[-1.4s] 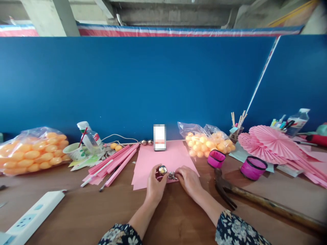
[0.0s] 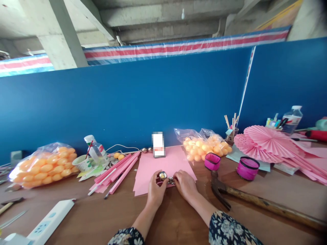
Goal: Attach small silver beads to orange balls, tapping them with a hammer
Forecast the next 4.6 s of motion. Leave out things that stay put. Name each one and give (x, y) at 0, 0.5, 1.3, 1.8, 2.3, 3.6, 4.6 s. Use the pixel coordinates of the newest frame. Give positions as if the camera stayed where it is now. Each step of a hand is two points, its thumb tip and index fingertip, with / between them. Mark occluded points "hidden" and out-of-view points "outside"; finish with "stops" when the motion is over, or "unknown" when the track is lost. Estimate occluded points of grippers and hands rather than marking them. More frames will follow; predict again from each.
shiny silver ball: (163, 176) (163, 176) (164, 177) (163, 176) (161, 176) (165, 175) (174, 190)
left hand: (167, 179)/(162, 171) (167, 179)/(163, 172) (168, 180)/(163, 172) (167, 179)/(161, 169) (164, 180)/(160, 169) (167, 178)/(165, 171) (177, 192)/(175, 185)
right hand: (176, 179)/(174, 180) (178, 176)/(176, 178) (177, 178)/(175, 178) (176, 175)/(175, 175) (173, 178)/(171, 178) (172, 178)/(167, 172) (180, 196)/(174, 186)

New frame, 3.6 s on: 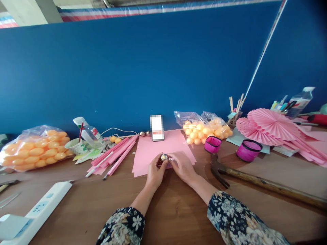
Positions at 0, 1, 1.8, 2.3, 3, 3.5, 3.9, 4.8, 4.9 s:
shiny silver ball: (165, 158) (175, 172) (168, 159) (169, 160) (170, 159) (169, 160) (166, 163) stops
left hand: (167, 160)/(165, 153) (178, 174)/(176, 167) (169, 162)/(167, 156) (171, 161)/(169, 158) (170, 161)/(167, 156) (171, 162)/(168, 156) (169, 161)/(170, 157) (171, 161)/(170, 159) (170, 161)/(169, 160)
right hand: (172, 160)/(167, 155) (181, 178)/(175, 168) (171, 162)/(169, 155) (171, 164)/(170, 155) (174, 164)/(172, 152) (173, 166)/(170, 155) (171, 169)/(167, 158) stops

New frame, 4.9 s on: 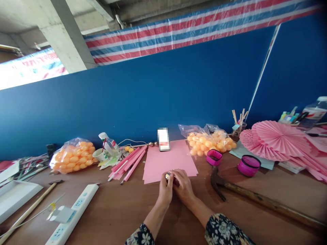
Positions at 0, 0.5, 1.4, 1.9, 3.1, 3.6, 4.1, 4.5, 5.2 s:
shiny silver ball: (168, 176) (168, 176) (171, 176) (171, 177) (161, 183) (160, 185) (159, 188) (159, 187) (162, 191)
claw hammer with dark wooden handle: (240, 191) (240, 191) (240, 191) (240, 191) (240, 191) (240, 191) (227, 188) (208, 199) (185, 197)
left hand: (172, 174)/(172, 172) (170, 175)/(167, 167) (166, 175)/(170, 172) (168, 177)/(167, 173) (158, 183)/(158, 178) (159, 187)/(160, 182) (158, 191)/(158, 186) (156, 190)/(160, 185) (162, 194)/(162, 188)
right hand: (172, 180)/(169, 172) (172, 181)/(170, 170) (172, 181)/(172, 169) (172, 182)/(170, 172) (172, 191)/(171, 174) (238, 195)/(233, 183) (235, 196)/(229, 185) (208, 208)/(204, 204) (183, 208)/(182, 206)

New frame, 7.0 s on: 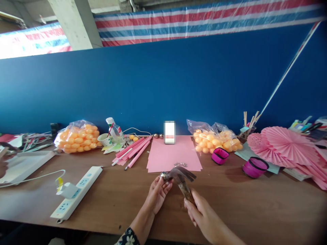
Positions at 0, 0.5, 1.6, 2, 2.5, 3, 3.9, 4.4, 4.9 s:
shiny silver ball: (164, 176) (165, 177) (167, 180) (168, 179) (171, 181) (174, 182) (173, 184) (172, 182) (169, 180)
claw hammer with dark wooden handle: (185, 189) (188, 187) (192, 191) (193, 192) (190, 195) (195, 194) (190, 196) (193, 192) (188, 194)
left hand: (163, 178)/(166, 175) (162, 177)/(168, 176) (170, 185)/(168, 177) (170, 185)/(167, 172) (175, 188)/(171, 176) (176, 189)/(172, 177) (176, 188)/(172, 179) (174, 186)/(170, 177) (172, 185)/(168, 175)

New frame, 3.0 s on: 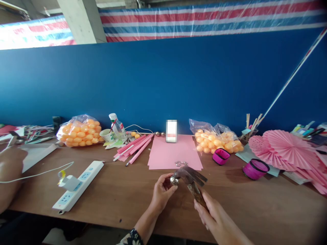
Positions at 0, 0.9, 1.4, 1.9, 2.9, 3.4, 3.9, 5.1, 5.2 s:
shiny silver ball: (174, 180) (174, 182) (173, 179) (170, 178) (168, 176) (168, 174) (168, 176) (172, 177) (172, 179)
claw hammer with dark wooden handle: (196, 191) (192, 193) (195, 190) (190, 192) (189, 192) (191, 189) (191, 190) (197, 187) (194, 189)
left hand: (176, 187)/(172, 175) (176, 186)/(173, 177) (175, 184)/(171, 175) (173, 183)/(169, 173) (168, 179)/(166, 173) (166, 177)/(167, 171) (170, 180)/(168, 169) (173, 183)/(170, 172) (173, 184)/(172, 173)
right hand: (197, 203)/(194, 190) (196, 205)/(192, 194) (197, 202)/(193, 191) (194, 202)/(190, 193) (191, 203)/(189, 194) (191, 201)/(189, 192) (192, 201)/(190, 198) (197, 197)/(196, 202) (195, 198)/(195, 204)

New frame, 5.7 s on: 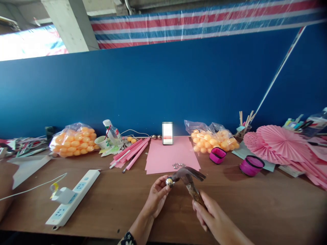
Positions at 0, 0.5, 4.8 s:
claw hammer with dark wooden handle: (193, 191) (205, 189) (280, 215)
right hand: (194, 201)/(195, 208) (207, 196)/(203, 192) (210, 173)/(201, 178)

